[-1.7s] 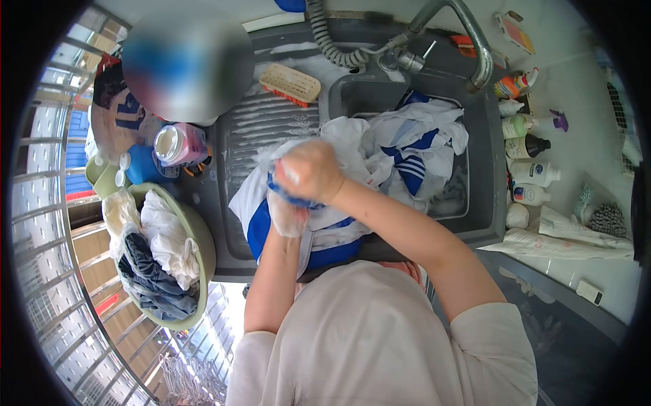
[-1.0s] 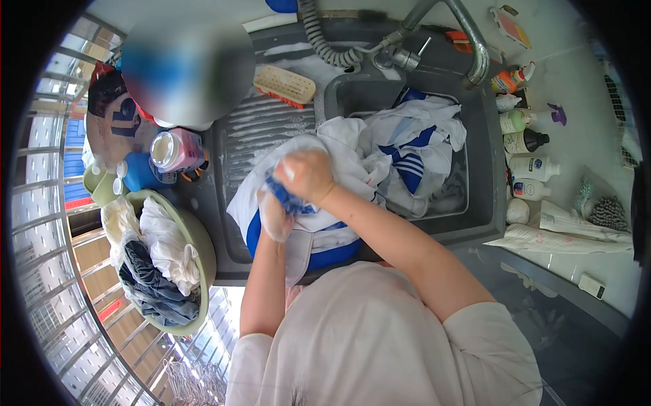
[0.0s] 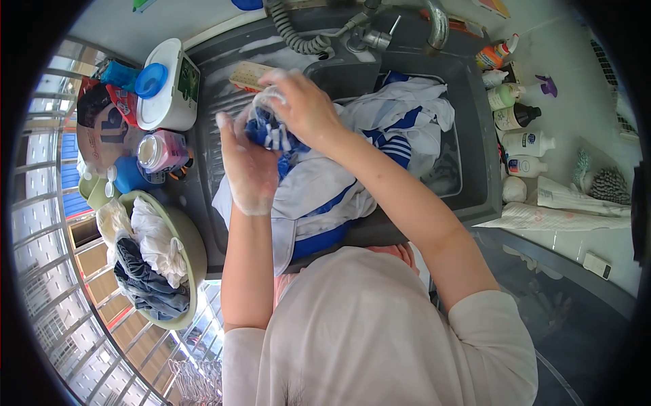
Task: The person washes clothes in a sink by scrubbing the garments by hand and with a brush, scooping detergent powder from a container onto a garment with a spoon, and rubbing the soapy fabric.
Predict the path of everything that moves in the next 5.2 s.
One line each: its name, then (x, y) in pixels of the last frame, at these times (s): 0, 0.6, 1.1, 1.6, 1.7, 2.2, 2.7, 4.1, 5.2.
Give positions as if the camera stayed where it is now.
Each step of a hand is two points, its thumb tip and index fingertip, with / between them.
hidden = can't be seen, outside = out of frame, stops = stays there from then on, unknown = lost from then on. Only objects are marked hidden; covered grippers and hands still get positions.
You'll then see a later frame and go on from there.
white and blue jacket: (300, 185) (302, 178) (293, 185) (286, 186) (288, 185) (293, 183) (301, 181) (279, 191) (283, 182)
left hand: (235, 112)/(263, 97) (249, 147)/(265, 136) (246, 145)/(259, 130) (259, 141)/(260, 144) (272, 152)/(258, 158) (294, 221)/(314, 208) (304, 215)/(301, 178) (273, 209)/(231, 186) (232, 218)/(236, 194)
right hand: (263, 111)/(264, 97) (249, 153)/(265, 166) (248, 149)/(258, 161) (297, 136)/(299, 135) (301, 141)/(303, 133) (331, 195)/(323, 193) (349, 184)/(342, 180) (296, 134)/(312, 119) (321, 132)/(336, 124)

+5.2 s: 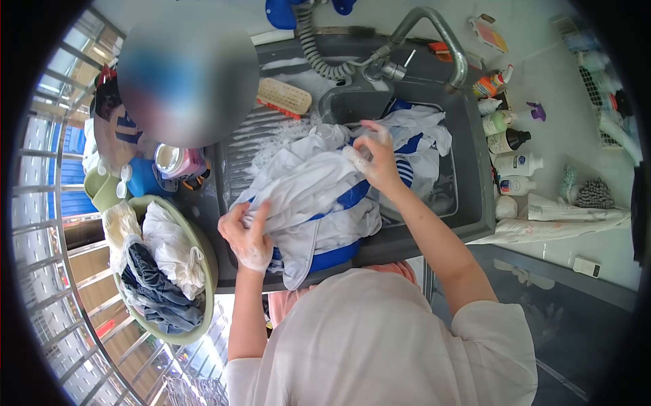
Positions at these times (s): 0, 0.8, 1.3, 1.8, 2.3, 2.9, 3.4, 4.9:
white and blue jacket: (310, 198) (301, 202) (302, 204) (294, 203) (299, 208) (293, 207) (291, 197) (284, 208)
scrub brush with orange bristles: (283, 97) (272, 96) (306, 142) (306, 167) (308, 149) (296, 145) (287, 221) (254, 159)
left hand: (257, 230)/(266, 206) (275, 251)/(275, 226) (283, 225)/(269, 227) (285, 237)/(259, 236) (286, 241)/(264, 242) (283, 239)/(264, 244) (288, 240)/(268, 243) (287, 237)/(271, 243)
right hand: (346, 154)/(358, 147) (271, 110)/(276, 80) (295, 159)/(283, 144) (301, 159)/(297, 151) (294, 173)/(287, 159) (283, 177)/(275, 161) (267, 195)/(270, 179) (250, 180)/(231, 155)

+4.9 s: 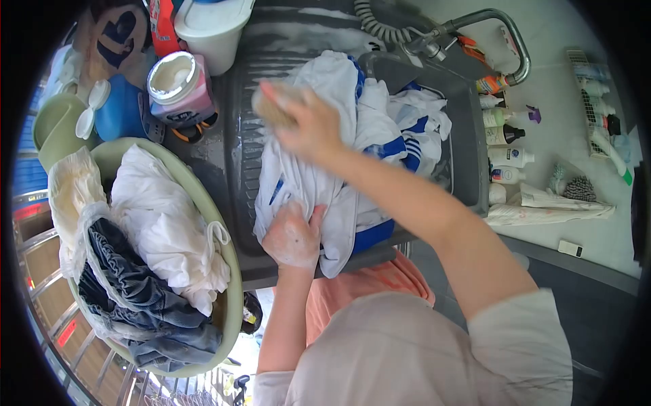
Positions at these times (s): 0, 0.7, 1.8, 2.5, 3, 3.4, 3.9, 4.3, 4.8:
white and blue jacket: (320, 173) (331, 150) (335, 142) (330, 164) (330, 175) (335, 172) (336, 163) (341, 154) (350, 154)
scrub brush with orange bristles: (277, 110) (299, 177) (310, 145) (295, 74) (292, 75) (293, 114) (340, 63) (390, 110) (358, 36)
left hand: (323, 210)/(301, 218) (324, 210)/(299, 216) (324, 209)/(298, 219) (323, 204)/(296, 215) (303, 220)/(280, 221) (304, 223)/(277, 223) (305, 227)/(276, 211) (302, 143)/(277, 140) (297, 125)/(292, 133)
right hand: (281, 131)/(268, 92) (293, 167)/(280, 136) (306, 135)/(304, 108) (293, 105)/(284, 75) (289, 92)/(298, 54) (295, 133)/(288, 114) (338, 77)/(343, 51) (391, 105)/(411, 86) (348, 56)/(355, 33)

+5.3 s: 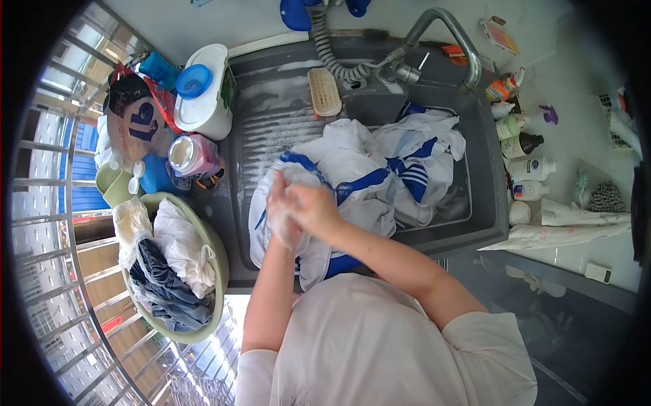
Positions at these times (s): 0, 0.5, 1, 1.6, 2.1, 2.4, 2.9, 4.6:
white and blue jacket: (325, 193) (321, 206) (317, 201) (321, 207) (318, 205) (318, 203) (320, 201) (325, 194)
left hand: (278, 175)/(288, 170) (308, 176)/(306, 166) (312, 167)/(318, 164) (294, 195)/(297, 208) (294, 192)/(295, 179) (281, 182)/(297, 174) (293, 187)/(306, 193) (288, 193)/(296, 183)
right hand: (282, 201)/(290, 202) (301, 157)/(303, 165) (302, 171)/(309, 176) (347, 148)/(348, 161) (276, 189)/(294, 187) (281, 200)/(293, 209) (289, 182)/(297, 201) (279, 199)/(288, 198)

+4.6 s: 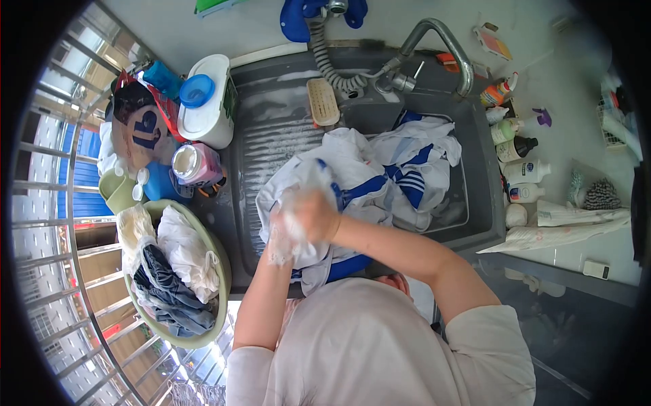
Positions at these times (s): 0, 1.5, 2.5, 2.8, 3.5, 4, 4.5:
white and blue jacket: (325, 201) (332, 205) (331, 202) (330, 207) (338, 208) (330, 214) (322, 211)
left hand: (289, 201)/(296, 191) (302, 212)/(291, 191) (294, 195)/(277, 182) (295, 243)/(297, 207) (281, 241)/(287, 218) (332, 228)/(314, 179) (325, 209)/(313, 188)
right hand: (281, 206)/(290, 205) (314, 168)/(322, 167) (317, 214)/(337, 204) (355, 222)/(363, 217) (456, 144)/(438, 135) (338, 178)/(351, 165) (307, 157)/(312, 159)

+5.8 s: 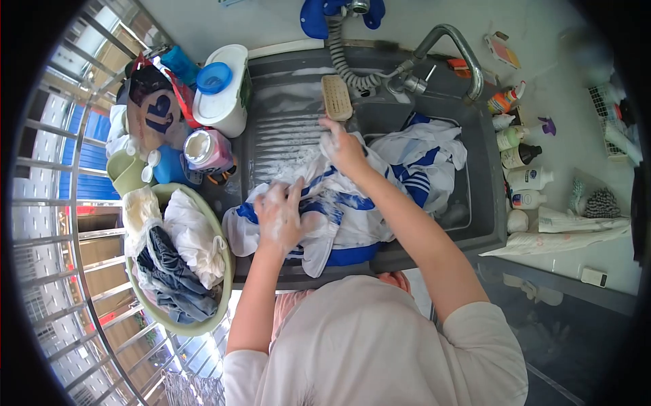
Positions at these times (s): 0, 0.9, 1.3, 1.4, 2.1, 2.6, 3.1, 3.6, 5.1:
white and blue jacket: (315, 208) (322, 197) (328, 210) (328, 208) (325, 196) (328, 200) (331, 189) (333, 182) (332, 191)
left hand: (314, 215)/(297, 183) (307, 168)/(289, 150) (327, 233)/(317, 188) (326, 232)/(319, 190) (307, 162)/(295, 162) (292, 192)/(287, 179) (282, 185)/(271, 160) (246, 179)/(237, 170) (291, 256)/(287, 252)
right hand: (322, 140)/(322, 128) (302, 140)/(310, 137) (329, 229)/(329, 213) (323, 230)/(324, 213) (325, 152)/(327, 147) (343, 216)/(341, 189) (361, 131)/(348, 123) (398, 117)/(383, 104) (300, 196)/(301, 193)

